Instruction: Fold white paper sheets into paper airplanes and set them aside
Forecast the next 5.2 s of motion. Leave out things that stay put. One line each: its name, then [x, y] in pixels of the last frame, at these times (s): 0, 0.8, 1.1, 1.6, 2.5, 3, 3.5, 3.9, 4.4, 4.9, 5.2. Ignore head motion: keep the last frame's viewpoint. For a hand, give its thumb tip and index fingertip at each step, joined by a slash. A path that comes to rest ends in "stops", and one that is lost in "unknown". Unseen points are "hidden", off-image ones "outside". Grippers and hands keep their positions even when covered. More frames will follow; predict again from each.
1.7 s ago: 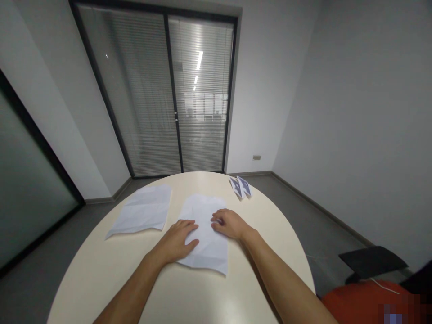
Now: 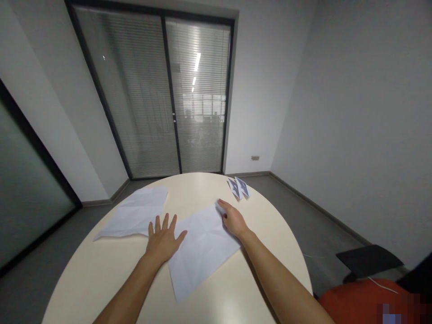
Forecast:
white paper sheet: [201, 245] [190, 223] [195, 231] [198, 243] [208, 244] [211, 246] [211, 245] [214, 246] [215, 249] [212, 245] [208, 246]
right hand: [227, 216]/[216, 202] [199, 237]/[190, 239] [190, 251]/[183, 245] [199, 236]/[197, 218] [214, 219]/[215, 209] [210, 221]/[208, 210] [211, 218]/[207, 211] [205, 223]/[199, 221] [208, 222]/[207, 212] [209, 225]/[211, 211] [207, 230]/[208, 214]

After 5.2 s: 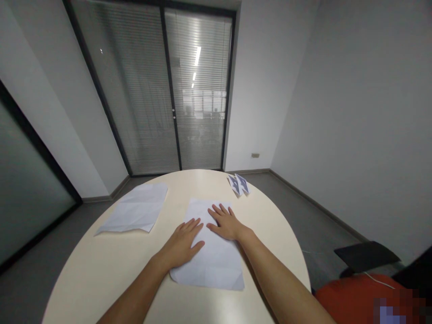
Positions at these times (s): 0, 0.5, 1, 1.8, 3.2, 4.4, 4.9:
white paper sheet: [209, 241] [205, 248] [205, 247] [208, 229] [200, 212] stops
left hand: [203, 242]/[205, 225] [196, 235]/[196, 220] [196, 233]/[194, 219] [201, 238]/[203, 224] [201, 237]/[198, 220] [198, 239]/[200, 222] [189, 230]/[194, 228]

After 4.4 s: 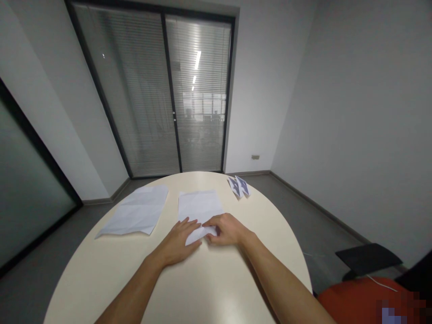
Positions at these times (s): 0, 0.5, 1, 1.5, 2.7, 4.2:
white paper sheet: [201, 214] [200, 212] [199, 210] [201, 209] [199, 208] [201, 223]
left hand: [199, 242]/[201, 225] [190, 233]/[195, 230] [183, 216]/[182, 221] [182, 217]/[180, 219] [177, 216]/[174, 209] [186, 228]/[189, 219]
right hand: [210, 238]/[201, 227] [213, 233]/[210, 229] [222, 212]/[223, 217] [223, 206]/[225, 211] [222, 211]/[222, 202] [223, 213]/[218, 213]

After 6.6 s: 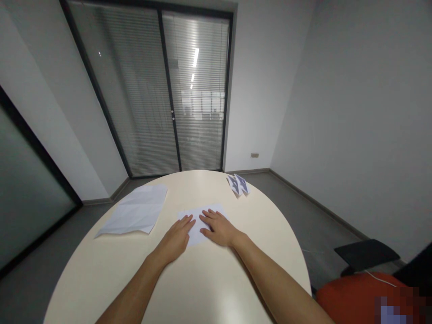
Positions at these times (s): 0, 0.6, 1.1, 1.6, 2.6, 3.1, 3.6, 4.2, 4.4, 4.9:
white paper sheet: [199, 225] [200, 223] [197, 219] [197, 215] [200, 213] [199, 219] [208, 231] [210, 236] [212, 238] [208, 244]
left hand: [185, 235]/[195, 221] [198, 241]/[197, 222] [193, 233]/[193, 219] [193, 230]/[194, 225] [185, 220]/[187, 222] [180, 211]/[177, 208] [196, 238]/[204, 227] [205, 259]/[211, 236] [205, 251]/[209, 237] [199, 243]/[205, 229]
right hand: [202, 231]/[199, 216] [210, 220]/[206, 212] [204, 236]/[202, 219] [210, 231]/[206, 223] [219, 210]/[219, 208] [221, 205]/[221, 208] [219, 212]/[220, 202] [209, 221]/[209, 210] [210, 222]/[208, 211] [209, 225]/[203, 215]

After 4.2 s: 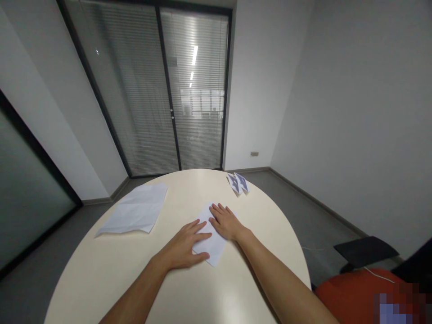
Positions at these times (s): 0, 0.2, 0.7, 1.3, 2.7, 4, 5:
white paper sheet: [211, 235] [213, 236] [209, 243] [203, 234] [205, 225] [198, 217] [197, 214]
left hand: [206, 258]/[211, 234] [205, 250]/[210, 235] [199, 242]/[205, 228] [196, 232]/[198, 220] [198, 242]/[200, 222] [197, 233]/[193, 219] [194, 228]/[193, 220]
right hand: [210, 219]/[209, 208] [210, 221]/[208, 209] [209, 223]/[204, 213] [211, 222]/[205, 215] [215, 214]/[214, 207] [210, 248]/[206, 222] [213, 227]/[215, 230]

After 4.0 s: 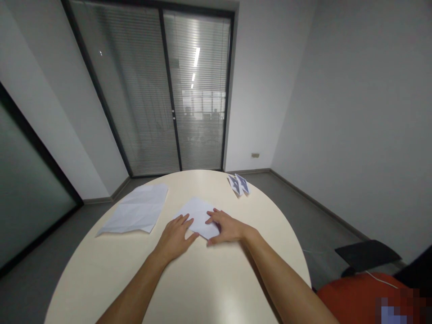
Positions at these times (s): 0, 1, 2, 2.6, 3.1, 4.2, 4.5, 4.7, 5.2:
left hand: [197, 233]/[194, 220] [194, 229]/[193, 221] [195, 229]/[198, 227] [195, 231]/[201, 229] [197, 235]/[204, 229] [200, 240]/[208, 231] [201, 243]/[209, 235] [201, 247]/[209, 235] [197, 249]/[209, 234]
right hand: [210, 249]/[206, 223] [213, 228]/[215, 231] [211, 216]/[213, 221] [213, 219]/[209, 213] [208, 223]/[205, 216] [210, 221]/[207, 216] [207, 228]/[205, 215] [209, 225]/[205, 215] [208, 225]/[210, 209]

